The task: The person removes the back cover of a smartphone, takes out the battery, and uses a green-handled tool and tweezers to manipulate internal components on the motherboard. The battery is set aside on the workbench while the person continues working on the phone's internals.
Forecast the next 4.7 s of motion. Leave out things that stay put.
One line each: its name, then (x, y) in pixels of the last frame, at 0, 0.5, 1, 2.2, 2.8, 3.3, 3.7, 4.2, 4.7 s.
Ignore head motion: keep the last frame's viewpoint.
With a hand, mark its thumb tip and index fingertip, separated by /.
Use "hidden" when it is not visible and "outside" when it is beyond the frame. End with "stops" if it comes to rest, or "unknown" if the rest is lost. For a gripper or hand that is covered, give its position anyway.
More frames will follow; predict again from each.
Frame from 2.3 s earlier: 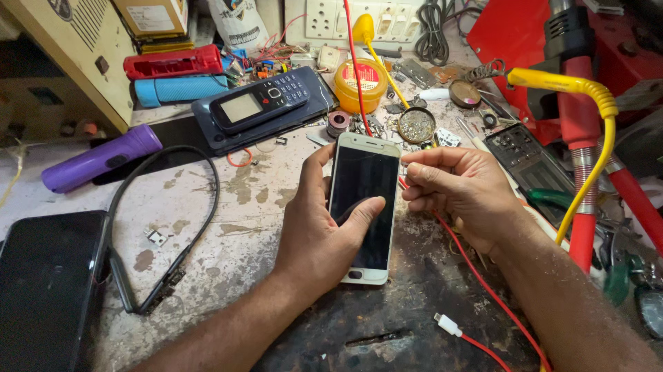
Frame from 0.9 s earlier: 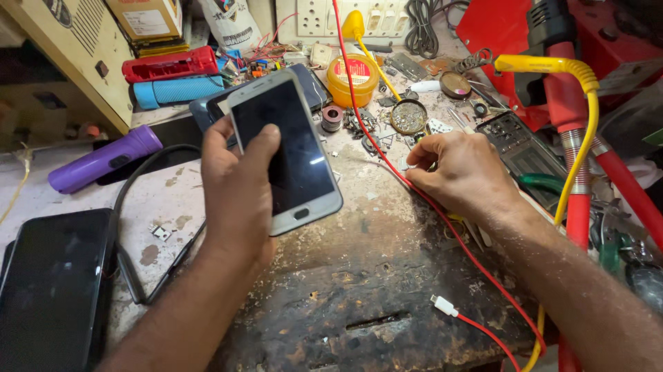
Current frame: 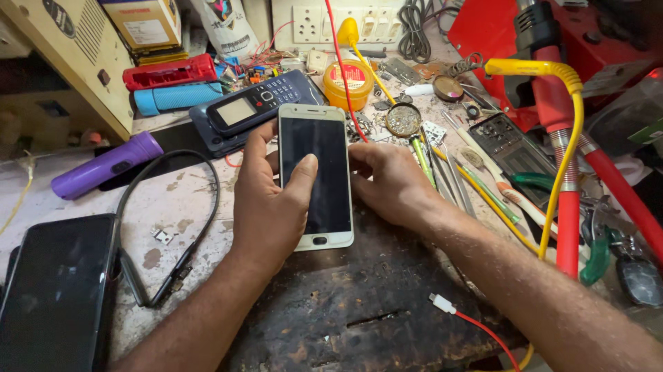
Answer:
white-front smartphone: (316, 178) (352, 192) (381, 187) (369, 180) (370, 181) (373, 181) stops
left hand: (312, 158)/(290, 121) (348, 185)/(337, 142) (390, 180)/(391, 161) (367, 162)/(377, 163) (362, 154)/(362, 157) (370, 158)/(358, 158) (374, 160)/(356, 158) (369, 157)/(358, 156) (365, 152)/(358, 158)
right hand: (342, 175)/(334, 157) (406, 156)/(390, 145) (429, 226)/(402, 174) (394, 257)/(409, 211) (400, 253)/(406, 227) (410, 246)/(413, 231) (412, 248)/(429, 218) (403, 224)/(407, 157) (389, 168)/(391, 108)

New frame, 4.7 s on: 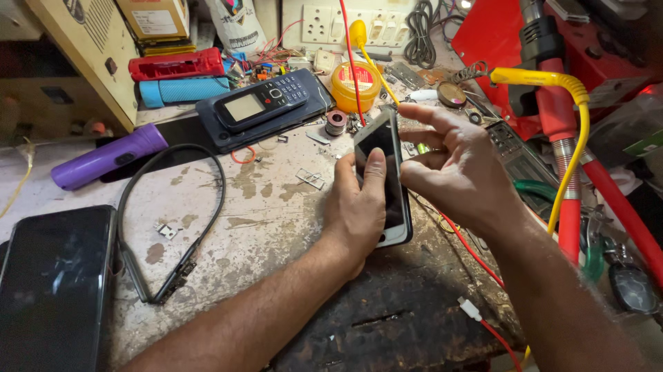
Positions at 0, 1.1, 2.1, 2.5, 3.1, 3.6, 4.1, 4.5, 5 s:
white-front smartphone: (384, 181) (402, 190) (434, 147) (416, 174) (411, 185) (383, 190) (383, 194) (379, 196) (379, 201)
left hand: (378, 151)/(366, 157) (440, 191)/(387, 170) (412, 156)/(348, 137) (416, 157)/(391, 146) (410, 164)/(379, 127) (408, 161)/(368, 117) (413, 175)/(368, 120) (377, 150)/(370, 124) (374, 153)/(372, 128)
right hand: (402, 168)/(404, 109) (427, 110)/(434, 100) (476, 174)/(521, 114) (451, 225)/(473, 134) (450, 221)/(465, 172) (425, 244)/(421, 229) (423, 250)/(435, 229) (409, 226)/(398, 165) (396, 164)/(385, 103)

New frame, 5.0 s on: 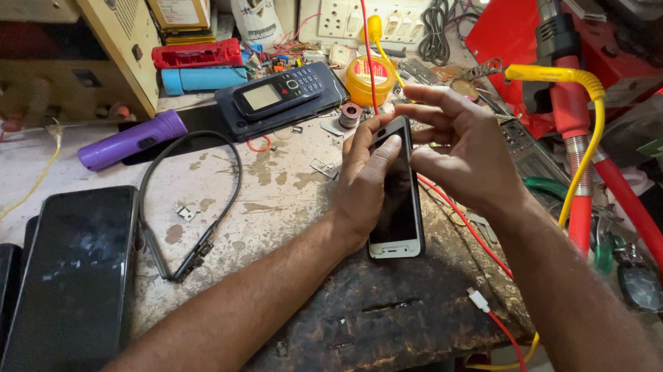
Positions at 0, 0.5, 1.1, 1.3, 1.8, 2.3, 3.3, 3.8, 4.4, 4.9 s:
white-front smartphone: (395, 188) (392, 183) (391, 182) (392, 181) (414, 174) (429, 168) (437, 162) (445, 153) stops
left hand: (392, 141)/(391, 116) (409, 148)/(387, 121) (394, 136)/(375, 124) (399, 142)/(377, 123) (434, 168)/(377, 119) (452, 207)/(389, 113) (448, 225)/(418, 93) (437, 223)/(415, 90) (419, 218)/(431, 97) (420, 217)/(427, 95)
right hand: (413, 152)/(405, 91) (407, 110)/(413, 82) (420, 233)/(434, 192) (428, 237)/(457, 176) (446, 227)/(487, 167) (457, 228)/(501, 176) (462, 111)/(457, 81) (501, 113)/(495, 97) (511, 148)/(483, 83) (506, 138)/(475, 90)

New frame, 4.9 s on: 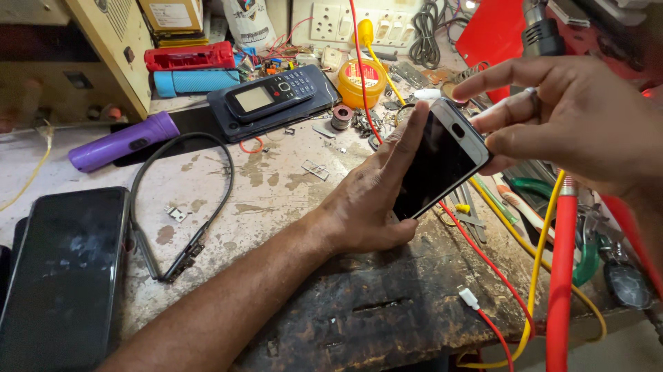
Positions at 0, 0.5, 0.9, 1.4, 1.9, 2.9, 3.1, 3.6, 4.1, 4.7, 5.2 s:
white-front smartphone: (437, 160) (442, 158) (408, 153) (443, 159) (430, 156) (431, 162) (431, 163) (433, 163) stops
left hand: (411, 219)/(416, 101) (419, 218)/(412, 98) (418, 157)/(384, 108) (430, 150)/(410, 125) (454, 207)/(465, 107) (462, 213)/(459, 111) (459, 216)/(460, 114) (461, 218)/(460, 111) (458, 211)/(461, 109) (462, 207)/(461, 116) (467, 211)/(457, 120)
right hand: (493, 143)/(463, 97) (461, 96)/(447, 94) (426, 219)/(445, 136) (440, 200)/(476, 110) (447, 176)/(468, 127) (474, 163)/(495, 121) (472, 169)/(495, 122) (474, 160)/(497, 115) (466, 165)/(500, 122) (474, 174)/(484, 153) (479, 164)/(508, 126)

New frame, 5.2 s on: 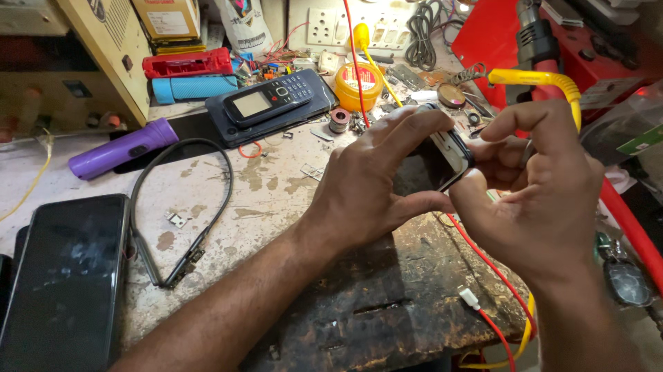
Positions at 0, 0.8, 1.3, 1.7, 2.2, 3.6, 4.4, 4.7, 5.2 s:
white-front smartphone: (429, 163) (425, 170) (427, 162) (429, 162) (438, 165) (404, 187) (399, 155) (381, 154) (381, 155)
black phone back cover: hidden hidden hidden hidden hidden (418, 179) (411, 153) (391, 152) (391, 151)
left hand: (460, 212)/(448, 122) (444, 170)/(448, 112) (452, 179)/(447, 117) (453, 183)/(449, 120) (458, 186)/(454, 120) (401, 131)/(372, 141) (439, 203)/(356, 91) (412, 171)/(348, 118) (405, 158)/(357, 116)
right hand: (471, 165)/(498, 128) (465, 162)/(472, 152) (460, 171)/(483, 139) (468, 175)/(519, 109) (474, 168)/(524, 109) (443, 228)/(450, 186) (436, 210)/(468, 178) (414, 217)/(438, 166) (412, 223)/(418, 172)

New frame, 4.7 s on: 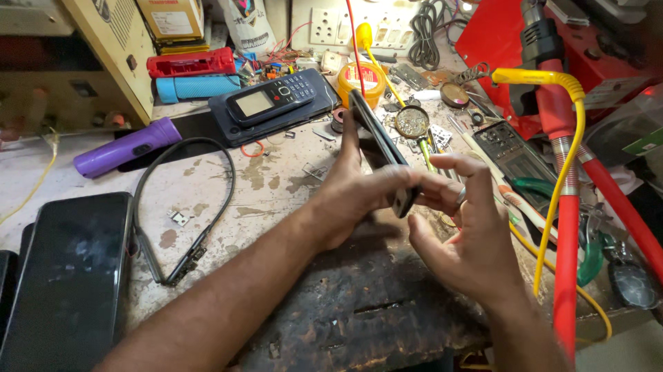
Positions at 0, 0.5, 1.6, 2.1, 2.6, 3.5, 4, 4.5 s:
white-front smartphone: (379, 151) (379, 152) (381, 152) (385, 153) (382, 150) (362, 158) (363, 167) (290, 198)
black phone back cover: (390, 149) (390, 148) (391, 149) (395, 152) (395, 148) (397, 151) (410, 163) (349, 199)
left hand: (410, 169)/(347, 115) (402, 155)/(356, 113) (403, 163)/(368, 111) (405, 165)/(359, 112) (403, 176)/(358, 109) (382, 177)/(385, 121) (385, 178)/(377, 116) (296, 221)/(301, 152)
right hand: (412, 215)/(437, 163) (410, 221)/(416, 169) (403, 219)/(422, 171) (406, 222)/(414, 167) (412, 218)/(420, 162) (403, 214)/(410, 158) (418, 229)/(433, 162) (369, 259)/(379, 201)

